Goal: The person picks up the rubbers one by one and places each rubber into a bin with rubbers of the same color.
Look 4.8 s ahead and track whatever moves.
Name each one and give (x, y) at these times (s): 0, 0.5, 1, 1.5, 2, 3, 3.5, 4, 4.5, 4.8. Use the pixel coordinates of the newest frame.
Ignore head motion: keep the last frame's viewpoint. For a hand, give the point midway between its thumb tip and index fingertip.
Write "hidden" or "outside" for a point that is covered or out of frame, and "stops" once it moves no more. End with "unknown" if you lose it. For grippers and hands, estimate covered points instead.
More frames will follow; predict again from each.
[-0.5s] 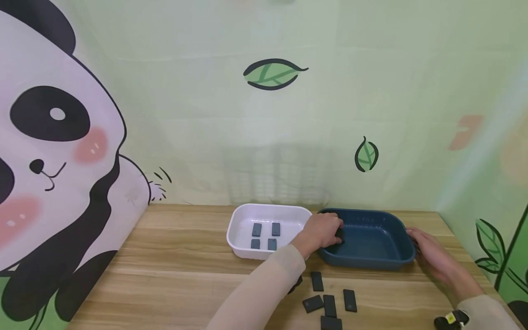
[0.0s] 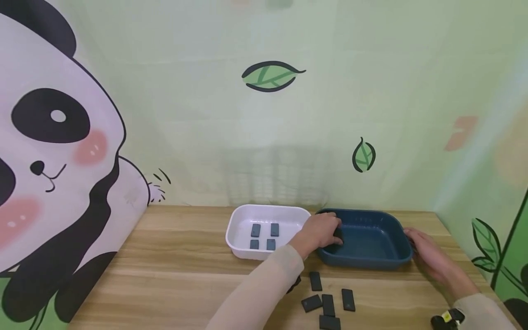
black rectangular rubber: (315, 280) (315, 280) (315, 280) (317, 279) (317, 280) (341, 233) (347, 227) stops
left hand: (332, 230) (333, 211) (318, 234) (314, 268) (312, 271) (338, 230) (343, 224) stops

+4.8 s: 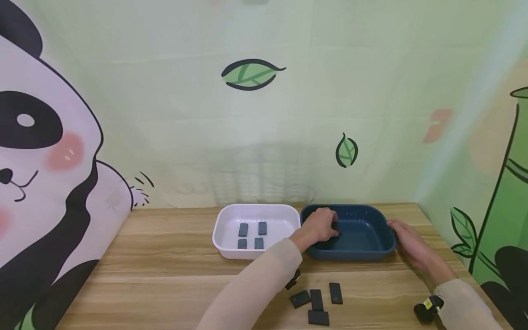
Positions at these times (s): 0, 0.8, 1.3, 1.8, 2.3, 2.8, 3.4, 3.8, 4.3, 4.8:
black rectangular rubber: (336, 293) (336, 293) (336, 293) (336, 293) (336, 292) (337, 293) (357, 258) (355, 225) (348, 226) (347, 228)
left hand: (329, 222) (329, 223) (333, 219) (333, 246) (332, 281) (330, 286) (349, 251) (348, 220) (341, 220) (341, 223)

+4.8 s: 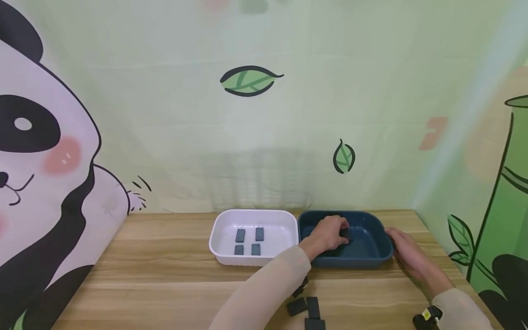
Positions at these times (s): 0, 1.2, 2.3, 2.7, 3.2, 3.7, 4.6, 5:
black rectangular rubber: hidden hidden (298, 304) (298, 305) (298, 305) (312, 274) (325, 243) (325, 246)
left hand: (339, 229) (332, 234) (296, 297) (295, 298) (291, 296) (305, 267) (321, 240) (319, 243)

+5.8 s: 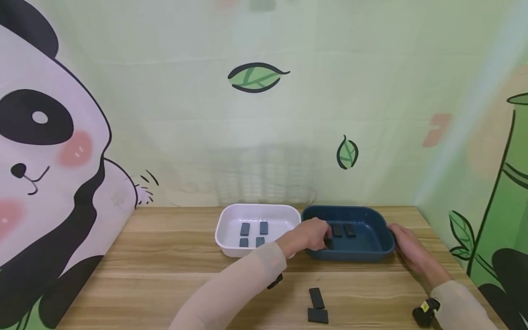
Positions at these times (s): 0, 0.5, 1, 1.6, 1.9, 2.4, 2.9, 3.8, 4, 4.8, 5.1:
black rectangular rubber: (317, 298) (317, 298) (317, 298) (317, 298) (317, 298) (318, 297) (330, 249) (343, 242) stops
left hand: (320, 237) (321, 235) (326, 237) (304, 283) (308, 288) (311, 288) (323, 244) (334, 235) stops

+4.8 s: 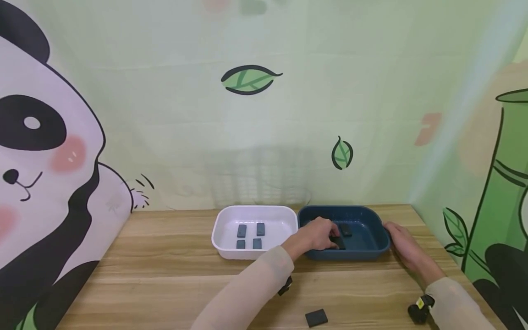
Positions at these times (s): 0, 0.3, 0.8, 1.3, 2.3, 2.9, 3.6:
black rectangular rubber: (316, 317) (316, 317) (316, 317) (316, 317) (316, 316) (337, 278) (354, 237)
left hand: (330, 236) (330, 236) (330, 231) (324, 261) (310, 307) (329, 271) (346, 231)

